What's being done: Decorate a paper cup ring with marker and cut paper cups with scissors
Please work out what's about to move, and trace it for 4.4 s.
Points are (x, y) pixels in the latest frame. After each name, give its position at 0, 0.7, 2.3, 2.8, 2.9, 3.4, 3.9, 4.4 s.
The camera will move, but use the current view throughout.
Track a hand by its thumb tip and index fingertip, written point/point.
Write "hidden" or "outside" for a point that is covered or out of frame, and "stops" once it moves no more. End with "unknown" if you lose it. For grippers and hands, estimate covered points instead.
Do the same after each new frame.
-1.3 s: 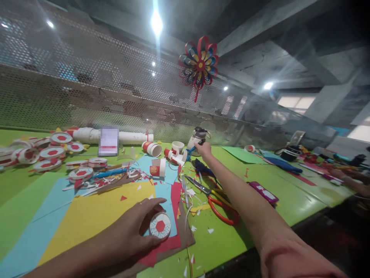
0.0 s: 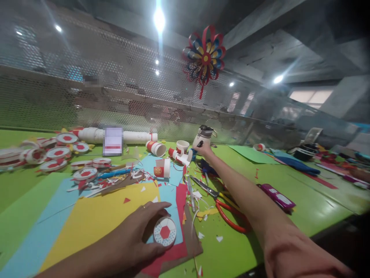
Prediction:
black marker with blue tip: hidden (210, 164) hidden hidden hidden (240, 213) (186, 198) (191, 207)
left hand: (162, 244)/(169, 206) (167, 258)/(170, 206) (168, 251)/(169, 205) (165, 251)/(170, 206) (167, 249)/(171, 206) (166, 248)/(170, 206) (168, 248)/(169, 204) (169, 254)/(170, 200)

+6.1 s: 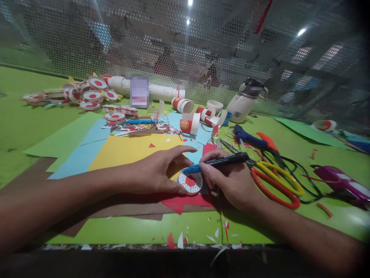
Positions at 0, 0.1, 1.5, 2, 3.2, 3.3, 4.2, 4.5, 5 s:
black marker with blue tip: (216, 164) (216, 164) (220, 165) (219, 165) (223, 164) (223, 165) (220, 166) (222, 165) (226, 164)
right hand: (200, 165)/(202, 166) (199, 164)/(202, 166) (201, 167)/(203, 167) (199, 166)/(203, 167) (203, 161)/(210, 167) (202, 161)/(208, 167) (199, 166)/(206, 174) (203, 162)/(210, 169) (206, 163)/(212, 169)

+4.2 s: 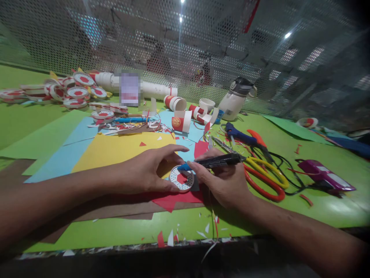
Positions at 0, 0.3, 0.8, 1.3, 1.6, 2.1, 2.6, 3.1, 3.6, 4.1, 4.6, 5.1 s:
black marker with blue tip: (209, 163) (212, 161) (215, 160) (212, 162) (213, 162) (213, 161) (211, 162) (212, 163) (225, 157) (223, 158) (213, 162) (210, 163)
right hand: (189, 163)/(197, 171) (193, 159)/(200, 166) (196, 160)/(202, 165) (193, 161)/(200, 165) (194, 162)/(200, 164) (193, 160)/(199, 164) (192, 163)/(199, 169) (191, 162)/(200, 170) (203, 152)/(209, 159) (202, 157)/(203, 160) (196, 164)/(196, 165) (191, 165)/(194, 165)

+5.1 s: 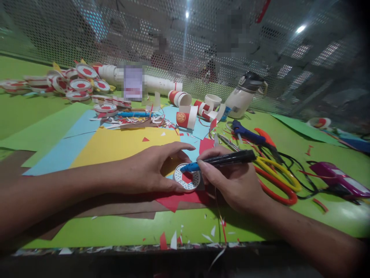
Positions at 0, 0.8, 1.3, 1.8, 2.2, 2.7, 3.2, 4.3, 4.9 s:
black marker with blue tip: (219, 161) (221, 164) (222, 160) (219, 162) (218, 163) (221, 161) (223, 159) (219, 158) (226, 157)
right hand: (198, 163)/(200, 163) (201, 164)/(203, 165) (200, 161)/(204, 163) (199, 164)/(200, 165) (194, 166)/(200, 168) (200, 159)/(206, 165) (201, 158)/(207, 164) (195, 157)/(210, 171) (201, 155)/(210, 168)

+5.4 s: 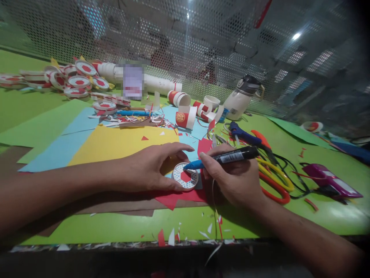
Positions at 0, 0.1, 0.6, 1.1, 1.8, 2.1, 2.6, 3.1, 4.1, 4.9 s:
black marker with blue tip: (221, 159) (220, 159) (217, 161) (217, 163) (224, 158) (222, 159) (219, 160) (217, 158) (253, 137) (269, 103)
right hand: (200, 155)/(204, 164) (199, 155)/(205, 164) (196, 159)/(203, 167) (194, 160)/(202, 170) (203, 153)/(208, 161) (200, 155)/(205, 163) (196, 157)/(205, 166) (193, 156)/(206, 169) (235, 130)/(231, 132) (272, 89)/(265, 93)

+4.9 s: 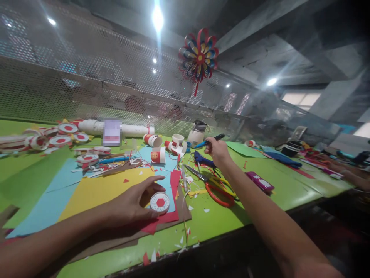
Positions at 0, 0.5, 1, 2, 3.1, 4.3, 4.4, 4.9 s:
black marker with blue tip: (208, 141) (214, 138) (193, 136) (205, 128) (180, 182) (176, 186) stops
right hand: (206, 134)/(205, 135) (210, 134)/(210, 135) (190, 135)/(192, 134) (200, 125)/(199, 126) (167, 183)/(170, 187) (163, 187)/(168, 190) stops

